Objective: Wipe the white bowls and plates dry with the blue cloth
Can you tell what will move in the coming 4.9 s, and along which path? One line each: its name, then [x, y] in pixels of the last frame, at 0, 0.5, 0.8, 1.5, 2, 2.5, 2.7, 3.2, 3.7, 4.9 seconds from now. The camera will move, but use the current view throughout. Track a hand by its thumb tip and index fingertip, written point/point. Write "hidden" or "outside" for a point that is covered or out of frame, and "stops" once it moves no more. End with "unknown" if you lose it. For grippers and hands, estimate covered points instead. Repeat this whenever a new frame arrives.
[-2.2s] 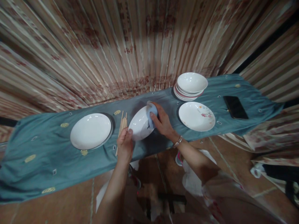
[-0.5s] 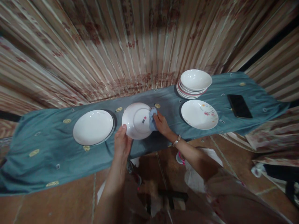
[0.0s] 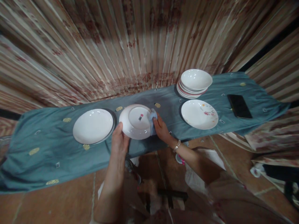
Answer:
white bowl: [136, 121] [134, 119] [134, 119] [139, 117] [141, 117] [142, 117] [142, 117] [141, 118] [142, 118] [145, 117]
blue cloth: [153, 119] [150, 125] [148, 124] [138, 125] [137, 124] [140, 118] [142, 117] [145, 117] [148, 123] [143, 125]
left hand: [122, 120]/[123, 119] [120, 120]/[121, 115] [120, 120]/[122, 114] [129, 119]/[129, 120] [133, 120]/[132, 120] [135, 121]/[134, 120] [135, 121]/[134, 120] [135, 122]/[135, 121] [135, 121]/[135, 120] [139, 122]/[138, 121]
right hand: [154, 118]/[151, 111] [149, 131]/[151, 117] [148, 133]/[147, 119] [141, 136]/[131, 131] [138, 133]/[134, 121] [139, 129]/[138, 114] [140, 127]/[139, 112] [141, 127]/[144, 111] [146, 130]/[149, 115] [143, 135]/[140, 121]

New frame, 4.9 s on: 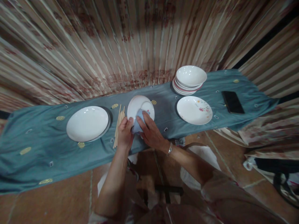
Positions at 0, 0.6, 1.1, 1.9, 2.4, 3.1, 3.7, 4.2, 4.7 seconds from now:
white bowl: [141, 113] [142, 114] [143, 115] [144, 114] [144, 114] [147, 112] [149, 109] [146, 112] [143, 116]
blue cloth: [139, 121] [138, 115] [143, 111] [153, 106] [156, 110] [159, 106] [161, 102] [156, 106] [151, 108]
left hand: [134, 117]/[133, 118] [138, 120]/[136, 123] [138, 120]/[136, 127] [139, 121]/[135, 130] [139, 121]/[135, 129] [141, 123]/[141, 122] [144, 125]/[144, 124] [144, 126]/[140, 116] [131, 117]/[134, 120]
right hand: [139, 132]/[136, 117] [138, 121]/[133, 107] [143, 110]/[137, 98] [154, 99]/[149, 97] [158, 104]/[153, 104] [160, 100]/[156, 98] [162, 98]/[159, 90] [156, 104]/[154, 92] [151, 112]/[148, 97]

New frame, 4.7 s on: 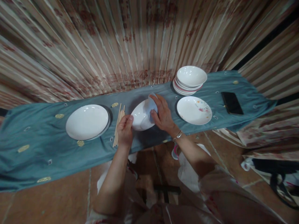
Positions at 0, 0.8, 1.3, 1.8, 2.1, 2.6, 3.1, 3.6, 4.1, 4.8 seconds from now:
blue cloth: [151, 108] [157, 108] [156, 114] [156, 116] [157, 112] [159, 106] [158, 106] [153, 108] [154, 108] [156, 111]
left hand: [132, 116]/[134, 119] [130, 117]/[130, 118] [129, 118]/[128, 119] [128, 118]/[127, 121] [130, 119]/[128, 119] [135, 122]/[134, 121] [131, 118]/[132, 119] [128, 116]/[130, 119] [129, 118]/[131, 118] [127, 118]/[128, 120]
right hand: [151, 111]/[148, 97] [158, 109]/[156, 98] [156, 114]/[158, 102] [155, 118]/[156, 106] [158, 114]/[157, 102] [160, 110]/[161, 96] [158, 112]/[158, 95] [152, 114]/[153, 97] [155, 108]/[152, 95] [158, 109]/[155, 101]

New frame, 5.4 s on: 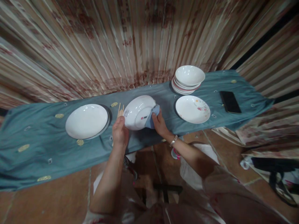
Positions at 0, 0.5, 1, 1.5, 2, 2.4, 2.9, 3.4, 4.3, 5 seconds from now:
white bowl: [140, 113] [142, 110] [147, 108] [144, 110] [139, 114] [139, 115] [138, 114] [139, 114] [143, 111] [142, 111]
blue cloth: [153, 116] [157, 111] [161, 105] [158, 106] [152, 108] [148, 108] [151, 108] [154, 116] [158, 110] [157, 106]
left hand: [125, 116]/[125, 119] [128, 118]/[128, 116] [136, 119]/[136, 118] [132, 118]/[132, 118] [125, 116]/[127, 115] [126, 116]/[128, 118] [126, 117]/[128, 120] [125, 117]/[126, 119] [129, 121]/[129, 117] [129, 120]/[130, 118]
right hand: [154, 112]/[154, 105] [156, 109]/[156, 101] [161, 104]/[160, 94] [158, 106]/[158, 95] [152, 112]/[151, 96] [145, 114]/[142, 98] [152, 107]/[149, 96] [153, 115]/[153, 107] [158, 112]/[157, 100] [158, 111]/[158, 96]

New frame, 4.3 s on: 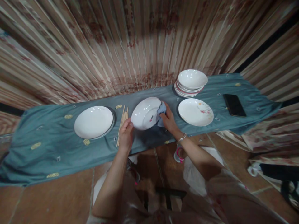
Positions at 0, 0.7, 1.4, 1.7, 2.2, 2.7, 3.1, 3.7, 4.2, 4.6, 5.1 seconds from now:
white bowl: [146, 113] [146, 113] [141, 117] [140, 118] [141, 117] [141, 116] [142, 116] [143, 115] [148, 112] [149, 112] [143, 116]
blue cloth: [161, 112] [160, 109] [150, 109] [144, 109] [151, 109] [156, 113] [156, 119] [158, 115] [161, 108] [162, 106] [155, 108]
left hand: [133, 122]/[133, 118] [133, 121]/[134, 120] [129, 118]/[130, 122] stops
right hand: [161, 114]/[160, 102] [161, 113]/[161, 99] [146, 120]/[148, 101] [141, 121]/[137, 104] [151, 112]/[149, 99] [156, 113]/[155, 102] [155, 117]/[155, 109] [157, 111]/[155, 105] [161, 106]/[159, 99] [162, 106]/[161, 96] [153, 114]/[152, 99]

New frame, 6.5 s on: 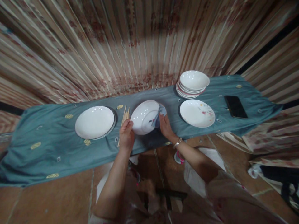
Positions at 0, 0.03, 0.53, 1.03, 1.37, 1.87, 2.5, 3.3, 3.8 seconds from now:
blue cloth: [160, 114] [160, 115] [159, 120] [164, 113] [164, 109] [160, 109] [151, 110] [157, 115] [156, 121]
right hand: [161, 113]/[157, 105] [161, 113]/[157, 106] [161, 114]/[157, 110] [163, 109]/[159, 105] [164, 105]/[159, 101] [159, 110]/[156, 99] [149, 117]/[145, 103] [158, 113]/[155, 106] [154, 119]/[151, 115]

